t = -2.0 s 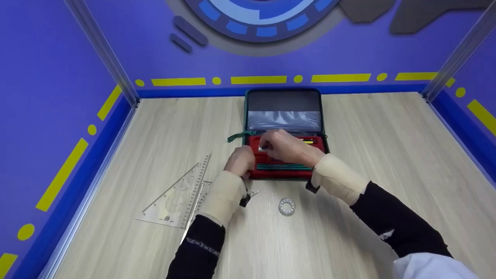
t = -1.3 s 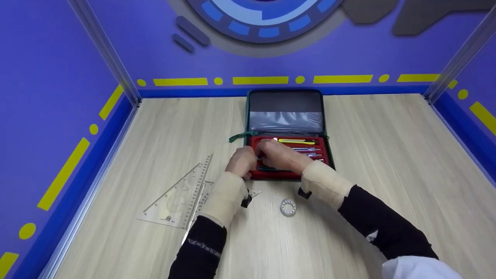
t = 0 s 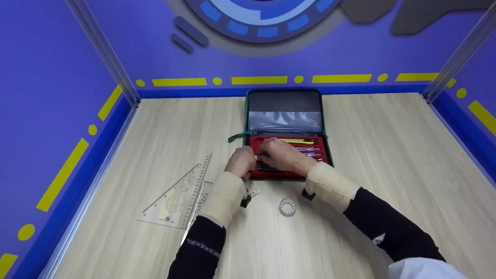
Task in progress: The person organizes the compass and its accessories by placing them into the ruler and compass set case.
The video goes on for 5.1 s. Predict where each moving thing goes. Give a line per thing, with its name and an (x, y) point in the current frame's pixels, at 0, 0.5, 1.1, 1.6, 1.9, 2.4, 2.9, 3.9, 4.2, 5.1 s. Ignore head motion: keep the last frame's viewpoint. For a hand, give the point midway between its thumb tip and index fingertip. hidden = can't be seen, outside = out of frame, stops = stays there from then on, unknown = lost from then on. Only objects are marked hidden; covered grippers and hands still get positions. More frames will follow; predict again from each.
small tape roll: (287, 207) (287, 207) (287, 207) (287, 210) (287, 212) (287, 209) hidden hidden hidden (285, 141)
right hand: (262, 160) (273, 174) (282, 203) (282, 214) (285, 217) (288, 219) (291, 217) (291, 192) (292, 179) (282, 147)

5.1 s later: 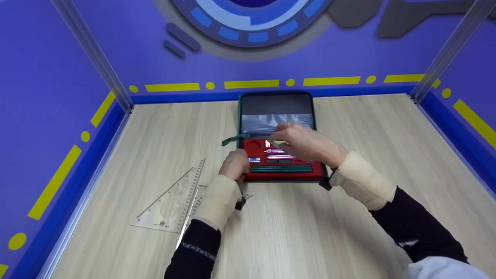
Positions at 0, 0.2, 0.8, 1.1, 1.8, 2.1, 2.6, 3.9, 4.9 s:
small tape roll: (277, 143) (273, 139) (267, 136) (262, 139) (253, 143) (252, 145) stops
right hand: (274, 149) (271, 144) (265, 141) (259, 143) (251, 148) (250, 149) (253, 149) (295, 141) (321, 142)

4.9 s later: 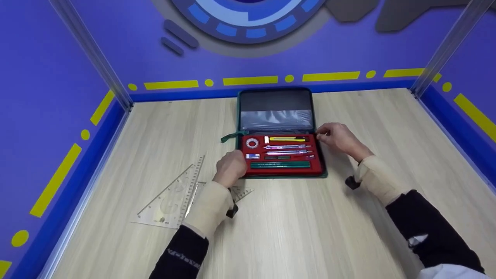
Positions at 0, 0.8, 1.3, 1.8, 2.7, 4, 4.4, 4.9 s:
left hand: (245, 170) (250, 176) (250, 186) (254, 186) (247, 173) (179, 201) stops
right hand: (320, 138) (317, 122) (316, 117) (317, 103) (322, 105) stops

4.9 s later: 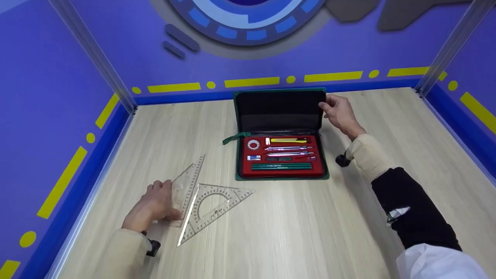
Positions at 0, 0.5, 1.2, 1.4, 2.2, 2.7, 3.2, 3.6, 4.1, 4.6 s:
long clear set square: (177, 199) (173, 195) (169, 171) (182, 164) (226, 138) (247, 121) (260, 110) (268, 101) (272, 97) (271, 102)
left hand: (180, 202) (175, 200) (168, 174) (180, 166) (218, 139) (240, 119) (257, 107) (263, 99) (270, 93) (269, 97)

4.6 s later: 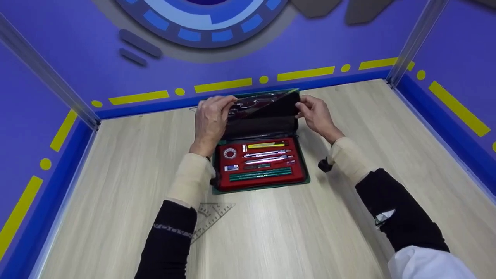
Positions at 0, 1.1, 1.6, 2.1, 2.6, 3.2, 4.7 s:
long clear set square: (242, 109) (243, 110) (243, 112) (245, 118) (245, 119) (248, 122) (251, 125)
left hand: (239, 103) (242, 106) (243, 106) (244, 113) (243, 112) (243, 113) (247, 119)

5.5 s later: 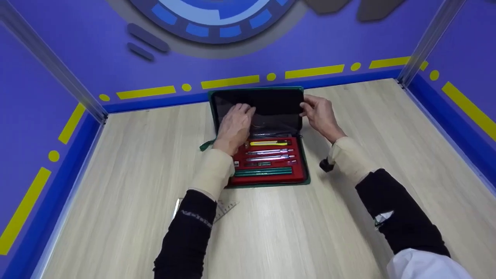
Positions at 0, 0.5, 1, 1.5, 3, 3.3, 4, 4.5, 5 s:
long clear set square: (254, 122) (244, 121) (244, 121) (244, 121) (244, 121) (244, 121) (244, 121) (244, 121) hidden
clear set square with protractor: (201, 215) (201, 215) (201, 215) (195, 225) (185, 251) (191, 251) (216, 214) (224, 171) (234, 123)
left hand: (253, 117) (224, 124) (207, 174) (202, 216) (193, 234) (196, 232) (214, 195) (215, 162) (224, 122)

